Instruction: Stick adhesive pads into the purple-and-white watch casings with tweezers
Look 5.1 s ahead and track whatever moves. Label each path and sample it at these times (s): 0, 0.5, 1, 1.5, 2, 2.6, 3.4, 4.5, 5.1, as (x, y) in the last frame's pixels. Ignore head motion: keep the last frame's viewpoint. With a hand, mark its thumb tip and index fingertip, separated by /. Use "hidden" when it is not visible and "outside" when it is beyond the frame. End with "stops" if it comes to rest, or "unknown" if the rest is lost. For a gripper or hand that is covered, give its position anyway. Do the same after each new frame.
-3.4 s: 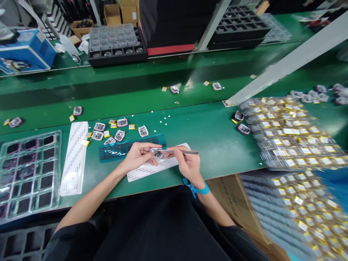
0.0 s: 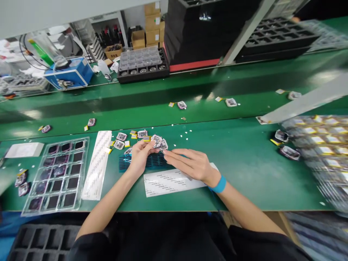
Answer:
metal tweezers: (178, 162) (177, 160) (178, 160) (184, 158) (185, 158) (214, 144) (180, 153) (182, 152) (180, 158)
purple-and-white watch casing with battery: (156, 141) (156, 142) (158, 142) (157, 140) (146, 132) (135, 123) stops
purple-and-white watch casing with battery: (182, 105) (182, 105) (182, 105) (182, 105) (182, 105) (176, 115) (168, 147) (171, 154) (168, 150)
left hand: (157, 141)/(153, 142) (156, 142)/(149, 148) (160, 142)/(153, 147) (159, 143)/(151, 142) (151, 113)/(148, 112) (174, 112)/(173, 112) (172, 145)/(169, 143) (175, 150)/(174, 150) (172, 148)/(164, 146)
right hand: (172, 161)/(165, 158) (170, 159)/(163, 156) (170, 157)/(162, 154) (175, 152)/(169, 150) (176, 152)/(169, 150) (211, 145)/(206, 134) (176, 150)/(172, 146) (189, 140)/(178, 136) (185, 147)/(171, 144)

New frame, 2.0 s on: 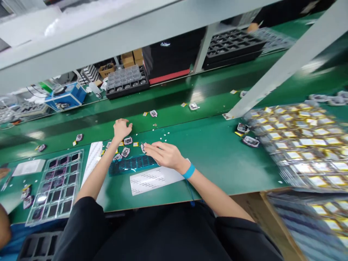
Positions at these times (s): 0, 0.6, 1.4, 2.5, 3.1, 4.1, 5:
metal tweezers: (157, 156) (168, 141) (153, 152) (157, 151) (157, 157) (155, 161) (157, 163)
purple-and-white watch casing with battery: (120, 140) (107, 136) stops
purple-and-white watch casing with battery: (154, 114) (151, 122) (142, 149) (148, 155) (145, 151) (144, 152) (142, 153)
left hand: (134, 122)/(132, 122) (151, 119)/(150, 120) (145, 147)/(144, 145) (151, 151)/(152, 151) (148, 149)/(143, 148) (145, 149)/(144, 151) (145, 150)/(145, 151)
right hand: (149, 152)/(143, 150) (169, 143)/(159, 135) (151, 150)/(147, 148) (161, 141)/(152, 139) (160, 147)/(149, 146) (156, 152)/(147, 151) (154, 152)/(146, 150)

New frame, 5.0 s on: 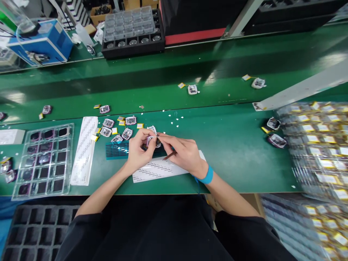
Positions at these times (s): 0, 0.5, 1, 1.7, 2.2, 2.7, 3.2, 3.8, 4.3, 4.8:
metal tweezers: (170, 155) (175, 141) (205, 159) (191, 166) (201, 157) (191, 157) (188, 155) (186, 154) (200, 147) (192, 151)
purple-and-white watch casing with battery: (152, 141) (157, 144) (159, 169) (155, 168) (167, 158) (167, 157) (164, 158) (164, 156) (160, 153) (169, 156)
left hand: (155, 137)/(154, 138) (160, 142)/(158, 139) (162, 171)/(166, 170) (159, 167)/(163, 165) (171, 165)/(174, 155) (169, 166)/(171, 152) (166, 164)/(170, 152) (164, 160)/(168, 150) (161, 151)/(163, 150) (168, 156)/(172, 154)
right hand: (167, 141)/(157, 138) (159, 136)/(160, 140) (195, 152)/(182, 152) (184, 162)/(174, 167) (192, 152)/(181, 156) (181, 152)/(173, 156) (178, 150)/(170, 156) (176, 150)/(169, 154) (192, 147)/(185, 147) (186, 151)/(180, 149)

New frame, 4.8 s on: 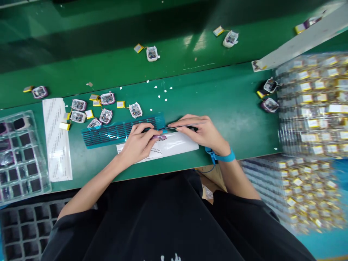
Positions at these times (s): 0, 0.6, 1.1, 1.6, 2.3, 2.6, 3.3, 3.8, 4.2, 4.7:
metal tweezers: (182, 128) (200, 108) (159, 131) (155, 138) (157, 133) (158, 130) (162, 126) (168, 100) (157, 122) (150, 131)
purple-and-white watch casing with battery: (159, 136) (152, 143) (121, 111) (118, 114) (120, 112) (120, 111) (54, 80) stops
white watch casing with battery: (152, 54) (152, 54) (152, 54) (152, 54) (152, 54) (152, 54) (128, 59) (136, 101) (135, 122) (135, 123)
left hand: (156, 137)/(160, 134) (150, 132)/(156, 130) (127, 114)/(125, 114) (126, 115)/(118, 120) (130, 112)/(123, 108) (132, 115)/(125, 109) (126, 63)/(128, 57) (134, 92)/(131, 99) (140, 122)/(136, 118) (139, 123)/(139, 119)
right hand: (176, 129)/(168, 127) (184, 103)/(177, 94) (151, 124)/(137, 123) (148, 130)/(132, 130) (147, 130)/(131, 126) (149, 128)/(134, 124) (154, 118)/(134, 112) (162, 106)/(158, 107) (147, 122)/(145, 120) (155, 120)/(142, 121)

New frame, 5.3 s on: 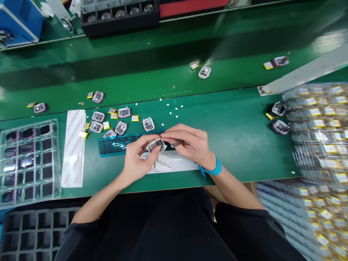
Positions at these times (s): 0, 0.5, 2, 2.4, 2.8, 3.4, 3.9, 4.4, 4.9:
metal tweezers: (174, 141) (175, 143) (162, 156) (167, 151) (166, 138) (168, 134) (202, 156) (193, 163) (202, 161)
white watch casing with battery: (156, 145) (153, 144) (151, 144) (149, 141) (148, 144) (151, 144) (156, 168) (160, 166) (163, 165)
left hand: (161, 147)/(162, 139) (159, 143)/(161, 136) (155, 144)/(154, 143) (150, 137)/(151, 140) (154, 142)/(152, 142) (159, 142)/(157, 139) (157, 170)/(163, 165) (157, 167)/(163, 162) (158, 167)/(163, 162)
right hand: (167, 137)/(158, 138) (168, 138)/(156, 135) (166, 140)/(158, 139) (167, 140)/(153, 133) (160, 137)/(155, 141) (158, 134)/(161, 141) (189, 156)/(186, 165) (184, 161)/(181, 170) (190, 158)/(186, 168)

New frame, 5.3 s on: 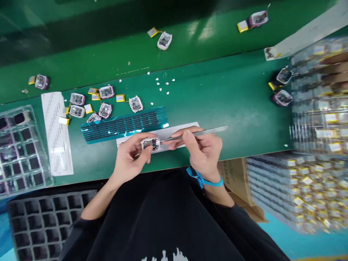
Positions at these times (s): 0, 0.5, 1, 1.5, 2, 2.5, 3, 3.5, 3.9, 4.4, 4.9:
metal tweezers: (195, 134) (185, 135) (189, 142) (173, 113) (183, 100) (158, 126) (153, 135) (151, 133) (151, 126) (154, 123) (154, 119)
white watch casing with battery: (151, 144) (153, 143) (153, 145) (145, 123) (130, 134) (69, 93) (95, 100) (95, 96) (90, 95) (77, 63) (71, 60)
white watch casing with battery: (165, 41) (165, 41) (165, 41) (165, 41) (165, 41) (165, 41) (165, 41) (165, 41) (165, 41) (165, 41) (114, 40)
left hand: (153, 146)/(156, 139) (160, 149)/(161, 136) (153, 145)/(159, 138) (145, 125)/(151, 123) (139, 124)/(148, 122) (120, 101)/(117, 101) (126, 107)/(117, 112) (127, 104)/(121, 109) (127, 102)/(120, 99) (99, 69)/(95, 65) (129, 59)/(130, 51)
right hand: (183, 131)/(170, 137) (172, 134)/(163, 141) (173, 141)/(162, 140) (164, 112)/(156, 112) (168, 93)/(152, 80) (148, 120)/(131, 118) (142, 127)/(128, 127) (142, 124)/(130, 124) (141, 121)/(127, 115) (143, 117)/(129, 111) (144, 114)/(130, 107)

